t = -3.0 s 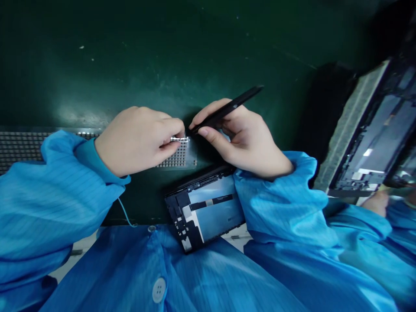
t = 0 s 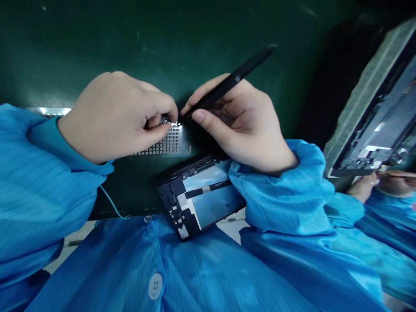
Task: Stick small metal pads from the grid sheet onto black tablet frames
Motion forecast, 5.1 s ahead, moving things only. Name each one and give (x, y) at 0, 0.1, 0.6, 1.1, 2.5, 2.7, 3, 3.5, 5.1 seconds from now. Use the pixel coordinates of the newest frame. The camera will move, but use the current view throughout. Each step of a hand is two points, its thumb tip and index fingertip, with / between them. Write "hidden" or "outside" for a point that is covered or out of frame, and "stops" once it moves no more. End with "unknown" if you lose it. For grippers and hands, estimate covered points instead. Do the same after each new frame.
black tweezers: (228, 83) (227, 86) (309, 163) (325, 160) (317, 159) (312, 161) (231, 99) (230, 97) (275, 264)
clear grid sheet of metal pads: (155, 143) (156, 144) (163, 141) (165, 142) (163, 141) (163, 140) (163, 143) (161, 144) (55, 156)
black tablet frame: (207, 192) (207, 192) (207, 192) (207, 192) (207, 192) (207, 192) (207, 192) (207, 192) (260, 206)
left hand: (167, 122)/(166, 124) (167, 122)/(164, 125) (172, 119)/(163, 119) (176, 118)/(164, 119) (174, 118)/(164, 117) (173, 119)/(164, 116) (174, 117)/(165, 120) (170, 116)/(165, 119) (228, 201)/(231, 156)
right hand: (183, 119)/(187, 110) (177, 123)/(185, 112) (271, 157)/(272, 153) (256, 151)/(262, 141) (267, 149)/(269, 147) (262, 150)/(265, 145) (194, 128)/(192, 120) (198, 122)/(197, 119) (251, 229)/(271, 216)

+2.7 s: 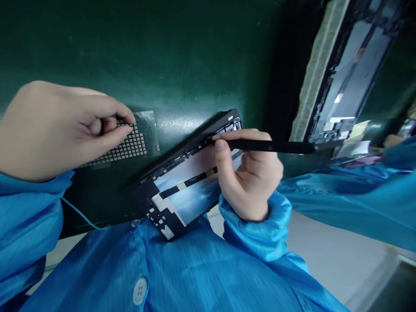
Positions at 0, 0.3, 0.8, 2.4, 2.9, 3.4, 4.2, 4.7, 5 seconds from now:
black tweezers: (261, 146) (168, 98) (170, 97) (255, 249) hidden hidden (269, 110) (163, 103) (165, 111)
clear grid sheet of metal pads: (120, 147) (114, 151) (114, 152) outside outside (35, 161) outside (130, 151) (130, 152)
black tablet frame: (188, 178) (188, 178) (188, 178) (227, 197) hidden hidden hidden hidden hidden
black tablet frame: hidden hidden hidden outside outside outside (177, 190) stops
left hand: (129, 124)/(129, 121) (126, 123)/(130, 125) (125, 122)/(130, 124) (193, 197)/(187, 153) (105, 127)/(89, 105) (162, 135)/(159, 127) (147, 140)/(138, 135) (128, 136)/(127, 137) (130, 135)/(127, 137)
right hand: (220, 142)/(221, 137) (136, 133)/(143, 123) (146, 125)/(148, 121) (229, 218)/(246, 202) unknown

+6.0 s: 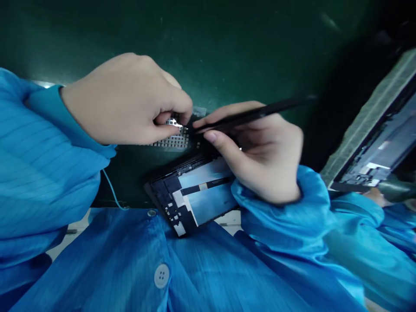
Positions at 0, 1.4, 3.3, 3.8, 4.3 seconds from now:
black tweezers: (254, 114) (247, 125) (237, 129) (328, 154) (324, 161)
left hand: (180, 121)/(172, 125) (199, 116)/(169, 124) (190, 118)/(167, 124) (182, 120)/(170, 115) (139, 67)/(154, 67)
right hand: (201, 140)/(203, 129) (203, 146)/(204, 137) (197, 142)/(193, 135) (284, 145)/(285, 145) (257, 149)/(266, 142)

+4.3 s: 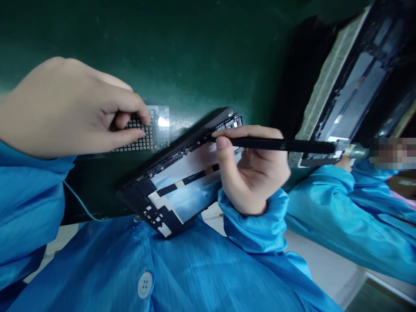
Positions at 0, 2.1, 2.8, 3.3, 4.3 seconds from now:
black tweezers: (273, 144) (271, 212) hidden hidden (184, 65)
clear grid sheet of metal pads: (135, 139) (109, 132) outside (28, 135) (18, 120)
black tablet frame: (187, 176) (204, 175) hidden hidden hidden
black tablet frame: hidden hidden hidden outside (178, 197)
left hand: (77, 75)/(110, 73) (182, 201)/(162, 163) (139, 132)/(114, 85) (173, 119)/(173, 104) (130, 111)/(133, 112)
right hand: (220, 140)/(224, 133) (248, 208)/(247, 211) unknown

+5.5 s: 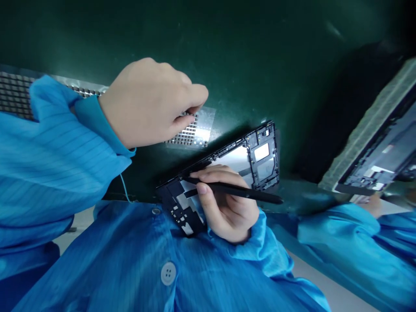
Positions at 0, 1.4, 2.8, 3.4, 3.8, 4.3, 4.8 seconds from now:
black tweezers: (234, 190) (249, 184) (308, 148) (257, 91) (340, 144) (302, 160) (257, 91)
right hand: (197, 188)/(196, 181) (206, 181)/(206, 176) (255, 149)/(253, 141) (212, 113)/(206, 110) (278, 139)/(273, 135) (247, 152)/(251, 146) (212, 116)/(206, 113)

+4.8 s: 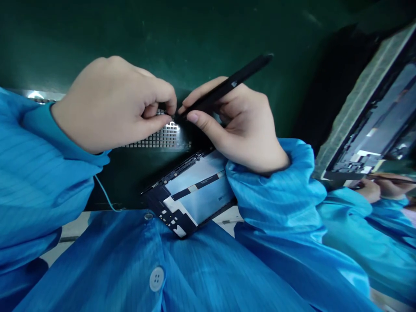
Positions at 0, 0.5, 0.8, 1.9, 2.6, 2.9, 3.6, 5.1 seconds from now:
black tweezers: (225, 87) (307, 132) (222, 93) (291, 139) (221, 98) (323, 102) (308, 195) hidden
clear grid sheet of metal pads: (153, 139) (153, 137) (153, 138) (154, 137) (151, 139) (161, 136) (131, 122) (43, 127)
black tablet frame: (194, 189) (194, 189) (194, 189) (194, 189) (194, 189) (194, 189) (213, 175) hidden
left hand: (165, 114)/(163, 114) (173, 109)/(161, 115) (167, 111)/(162, 115) (182, 117)/(159, 108) (163, 121)/(161, 114) (177, 125)/(165, 120) (181, 205)/(168, 160) (176, 130)/(173, 90)
right hand: (183, 116)/(181, 112) (256, 133)/(253, 124) (183, 120)/(182, 113) (239, 142)/(238, 135) (182, 124)/(179, 119) (261, 122)/(254, 121) (271, 189)/(273, 186) unknown

